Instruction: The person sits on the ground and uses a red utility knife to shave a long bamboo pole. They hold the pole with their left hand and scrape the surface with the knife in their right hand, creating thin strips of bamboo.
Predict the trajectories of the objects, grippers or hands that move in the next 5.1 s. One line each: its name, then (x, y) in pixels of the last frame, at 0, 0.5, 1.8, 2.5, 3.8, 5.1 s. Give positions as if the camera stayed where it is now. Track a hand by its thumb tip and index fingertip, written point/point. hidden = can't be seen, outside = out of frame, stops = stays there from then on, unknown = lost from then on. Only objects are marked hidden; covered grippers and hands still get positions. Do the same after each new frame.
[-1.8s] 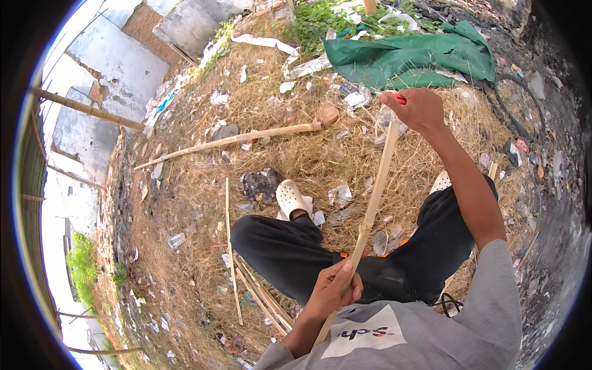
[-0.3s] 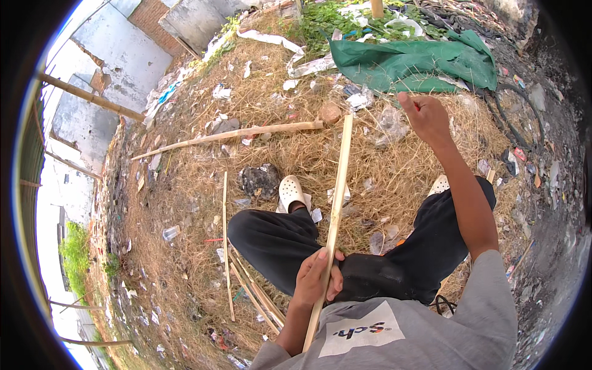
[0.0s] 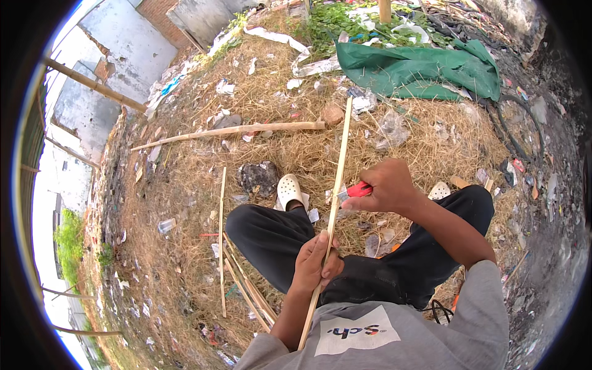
long split bamboo strip: (331, 224) (335, 224) (346, 232) (331, 227) (335, 228) (338, 227)
red utility knife: (360, 190) (365, 167) (391, 128) (361, 184) (366, 185) (378, 145)
left hand: (318, 231)/(335, 243) (325, 235)/(340, 250) (331, 246)/(344, 261) (324, 237)/(336, 251) (332, 241)/(336, 255) (334, 244)/(338, 253)
right hand: (345, 208)/(376, 189) (349, 181)/(381, 170) (371, 134)/(397, 139) (345, 199)/(375, 184) (349, 200)/(379, 186) (355, 167)/(383, 164)

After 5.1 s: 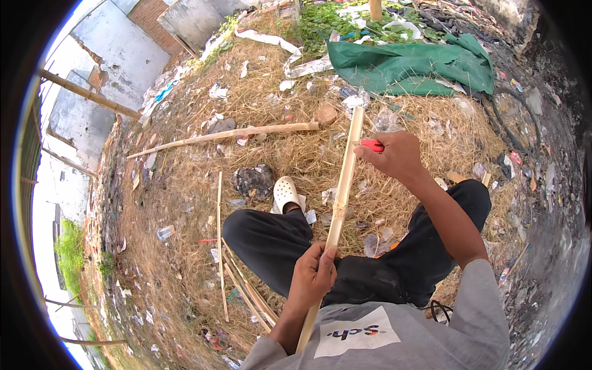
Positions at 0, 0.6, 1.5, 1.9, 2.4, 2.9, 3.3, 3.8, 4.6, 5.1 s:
long split bamboo strip: (335, 229) (340, 236) (331, 231) (329, 229) (332, 234) (319, 245) (323, 228) (330, 231) (327, 230) (335, 223)
red utility knife: (373, 145) (387, 126) (357, 190) (360, 166) (375, 134) (382, 137) (351, 193) (357, 188) (356, 193) (365, 167)
left hand: (331, 247)/(335, 256) (335, 258)/(339, 268) (331, 254)/(331, 257) (330, 250)/(330, 254) (332, 259)/(331, 262) (321, 265)/(323, 268) (319, 248)/(329, 253) (326, 254)/(333, 261) (327, 248)/(330, 252) (335, 235)/(340, 238)
right hand: (349, 168)/(378, 164) (368, 128)/(396, 133) (344, 197)/(375, 184) (346, 180)/(376, 165) (360, 142)/(387, 137) (365, 139)/(389, 150) (337, 210)/(366, 194) (344, 193)/(373, 182) (341, 208)/(369, 195) (346, 170)/(359, 181)

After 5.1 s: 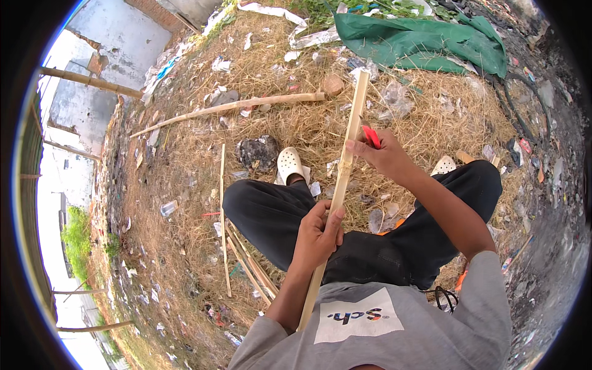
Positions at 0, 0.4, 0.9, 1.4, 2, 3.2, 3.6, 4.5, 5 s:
long split bamboo strip: (339, 196) (358, 155) (358, 146) (282, 75) (274, 135) (334, 161) (331, 151) (327, 171) (328, 175)
red utility knife: (372, 137) (408, 50) (443, 52) (398, 77) (409, 118) (363, 146) (355, 144) (351, 139) (352, 134)
left hand: (339, 208)/(344, 212) (323, 248)/(335, 247) (321, 237)/(328, 241) (312, 93)/(316, 85) (323, 159)/(306, 149) (338, 182)/(346, 191) (334, 191)/(335, 172) (331, 196)/(334, 176) (330, 204)/(334, 188)
right hand: (352, 139)/(365, 152) (383, 50)/(394, 63) (428, 35)/(422, 48) (373, 80)/(381, 96) (394, 133)/(415, 125) (347, 167)/(380, 144) (340, 167)/(375, 144) (338, 160)/(372, 134) (339, 154)/(373, 131)

